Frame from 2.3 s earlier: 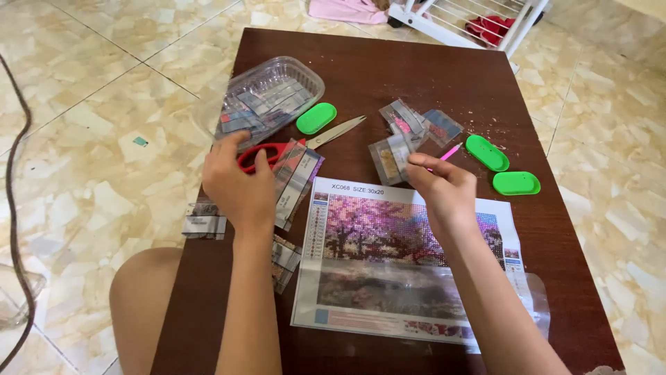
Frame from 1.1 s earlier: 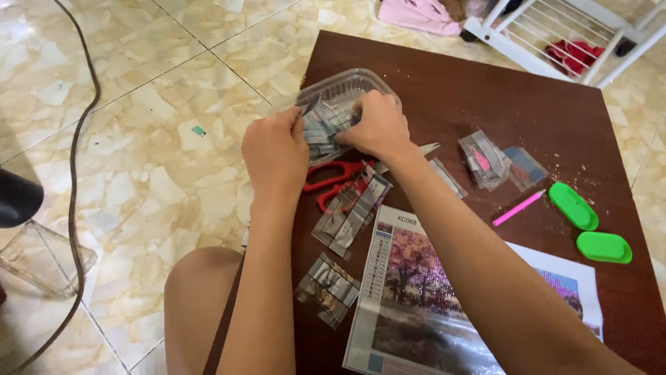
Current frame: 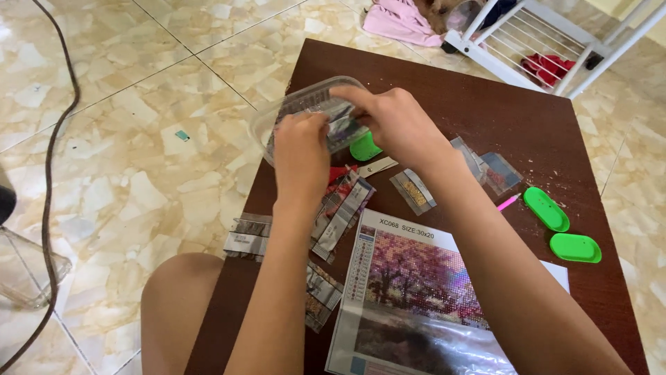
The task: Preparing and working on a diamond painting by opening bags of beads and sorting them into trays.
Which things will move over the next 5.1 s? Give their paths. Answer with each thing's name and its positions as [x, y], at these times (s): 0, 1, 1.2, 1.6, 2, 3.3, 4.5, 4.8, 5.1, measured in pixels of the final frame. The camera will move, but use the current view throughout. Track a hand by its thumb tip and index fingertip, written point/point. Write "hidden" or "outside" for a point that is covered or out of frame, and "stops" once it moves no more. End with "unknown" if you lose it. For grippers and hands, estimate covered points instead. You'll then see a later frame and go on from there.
bunch of purple and dark bead bags: [343, 120] [363, 112] [358, 113] [379, 112] [451, 187] [588, 267] [493, 282] [463, 272] [466, 283]
short strip of labeled bead bags: hidden [317, 119] [318, 111] [335, 84] [381, 128] [476, 180] [429, 193] [407, 194] [398, 179]
left hand: [321, 126]/[330, 122] [312, 128]/[312, 120] [301, 118]/[305, 102] [317, 103]/[327, 78] [381, 152]/[388, 131] [482, 199]/[469, 179] [430, 224]/[428, 232] [404, 218]/[393, 253] [350, 194]/[414, 197]
right hand: [365, 120]/[338, 95] [384, 110]/[371, 105] [381, 109]/[371, 106] [402, 118]/[390, 108] [461, 182]/[453, 165] [539, 230]/[544, 221] [470, 234]/[465, 222] [446, 227]/[440, 217] [451, 236]/[444, 224]

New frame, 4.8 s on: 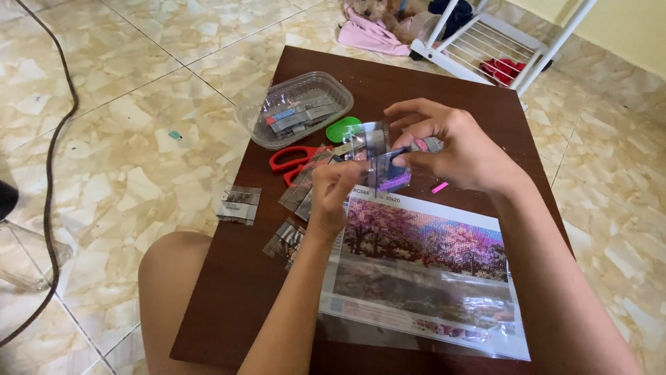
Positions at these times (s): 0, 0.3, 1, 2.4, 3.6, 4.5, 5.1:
bunch of purple and dark bead bags: [393, 171] [394, 173] [389, 185] [392, 173] [377, 136] [406, 139] [401, 141]
small bag of light blue beads: hidden hidden [286, 120] [283, 112] [367, 146] hidden hidden
left hand: [361, 160]/[358, 196] [321, 149]/[374, 153] [295, 152]/[369, 161] [293, 134]/[279, 101] [387, 140]/[335, 111] [294, 138]/[277, 109] [277, 102]/[277, 94]
right hand: [394, 165]/[389, 158] [397, 169]/[391, 161] [394, 181]/[388, 172] [394, 163]/[390, 154] [383, 126]/[384, 114] [419, 132]/[421, 118] [413, 134]/[415, 119]

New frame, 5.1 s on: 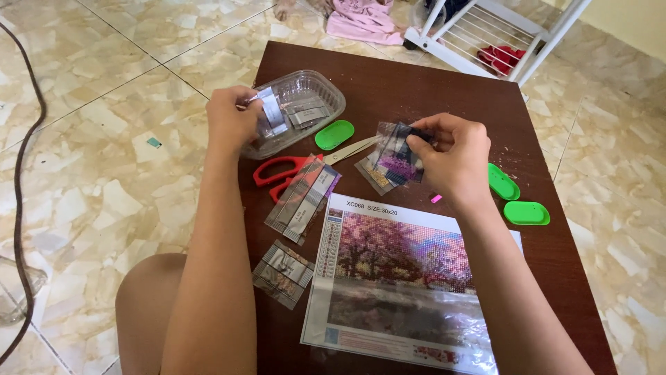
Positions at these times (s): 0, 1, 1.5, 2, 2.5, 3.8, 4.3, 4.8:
bunch of purple and dark bead bags: [399, 151] [379, 168] [398, 170] [417, 175] [483, 182] [486, 205] [502, 218] [504, 206]
small bead bag with white label: [270, 110] [376, 173] hidden hidden hidden hidden hidden hidden
small bag of dark beads: [308, 114] [308, 114] [312, 107] [310, 85] [469, 167] hidden hidden hidden
small bag of pink beads: [419, 140] [419, 140] [419, 140] [419, 140] [419, 140] [419, 140] [426, 152] [448, 135]
left hand: [261, 107]/[261, 98] [366, 150]/[359, 140] [307, 124]/[305, 97] [297, 70]/[302, 69] [464, 166]/[457, 162] [473, 188]/[474, 187] [432, 181]/[428, 135] [462, 151]/[429, 125]
right hand: [412, 144]/[414, 127] [386, 160]/[387, 143] [418, 165]/[419, 148] [427, 172]/[431, 154] [496, 170]/[506, 156] [511, 198]/[517, 195] [521, 210]/[519, 204] [522, 199]/[526, 189]

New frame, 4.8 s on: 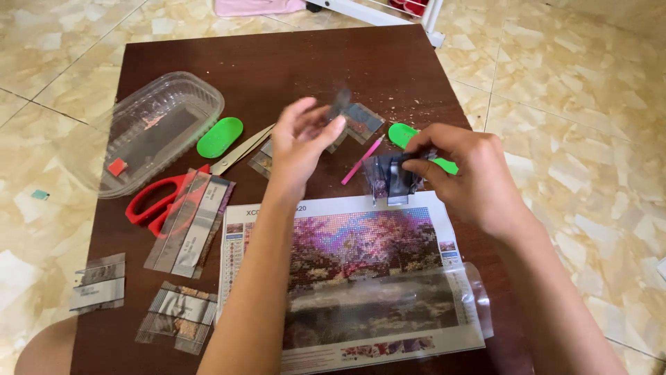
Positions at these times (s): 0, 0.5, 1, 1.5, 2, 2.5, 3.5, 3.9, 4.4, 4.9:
bunch of purple and dark bead bags: [391, 178] [393, 185] [402, 181] [378, 171] [418, 173] [409, 165] [407, 174] [403, 178] [377, 202] [319, 209]
small bag of pink beads: [338, 106] [384, 179] hidden hidden hidden hidden hidden hidden hidden hidden
small clear bag of grey beads: hidden [322, 129] [329, 125] [331, 114] hidden hidden hidden hidden hidden hidden
small bag of blue beads: [362, 122] [362, 122] [362, 122] [362, 122] [362, 122] [362, 122] [360, 130] [356, 110] [366, 197] hidden
left hand: [345, 124]/[313, 101] [379, 173]/[400, 152] [332, 136]/[305, 125] [317, 122]/[318, 117] [366, 125]/[357, 115] [346, 128]/[333, 125] [316, 129]/[328, 121] [329, 115]/[336, 112] [363, 164]/[372, 168] [366, 241]/[331, 166]
right hand: [409, 165]/[407, 154] [406, 168]/[402, 161] [417, 164]/[415, 156] [388, 152]/[384, 147] [435, 155]/[430, 149] [428, 151]/[425, 146] [426, 159]/[421, 155] [420, 159]/[415, 157] [386, 181]/[377, 183] [327, 191]/[320, 193]

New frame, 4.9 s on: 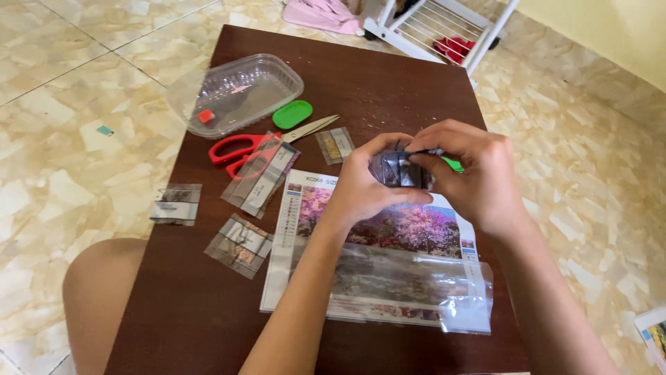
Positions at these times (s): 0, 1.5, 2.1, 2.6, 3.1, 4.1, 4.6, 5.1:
bunch of purple and dark bead bags: [401, 170] [365, 170] [355, 195] [335, 196] [310, 113] [274, 64] [254, 77] [208, 100]
bead bags with peach beads: [240, 245] [240, 245] [246, 246] [257, 169] [297, 104] hidden hidden hidden
left hand: [431, 203]/[413, 142] [389, 200]/[366, 162] [229, 238]/[222, 243] [241, 160]/[234, 162] [259, 65]/[270, 84] [225, 103]/[222, 99] [173, 99]/[182, 83] [172, 110]/[168, 98]
right hand: [414, 155]/[413, 153] [370, 164]/[372, 154] [359, 187]/[354, 181] [333, 179]/[332, 176] [306, 87]/[306, 79] [273, 43]/[279, 45] [249, 55]/[248, 53] [198, 80]/[193, 76]

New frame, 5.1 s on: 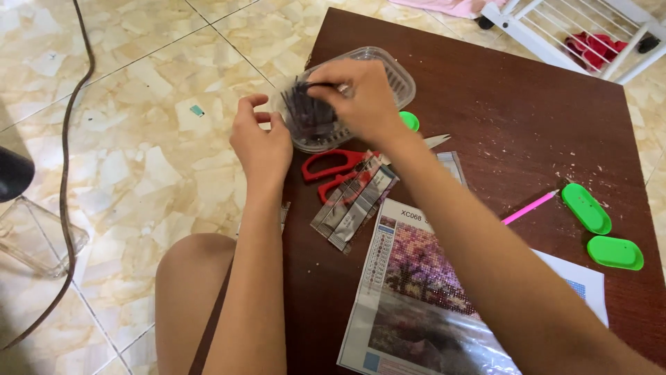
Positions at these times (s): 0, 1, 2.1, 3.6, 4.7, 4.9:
red-handled scissors: [375, 159] [375, 159] [375, 159] [553, 306] [623, 325] [591, 300]
long strip of bead bags: [354, 202] [354, 202] [367, 196] [502, 345] [390, 181] [360, 220]
bunch of purple and dark bead bags: [308, 106] [320, 120] stops
left hand: [271, 116]/[269, 102] [254, 113]/[257, 104] [367, 193]/[357, 191] [526, 366]/[488, 324] [386, 172]/[378, 177] [350, 216]/[344, 217]
right hand: [308, 91]/[304, 86] [350, 80]/[336, 77] [448, 199]/[445, 201] outside outside/[559, 370] [536, 364]/[531, 352]

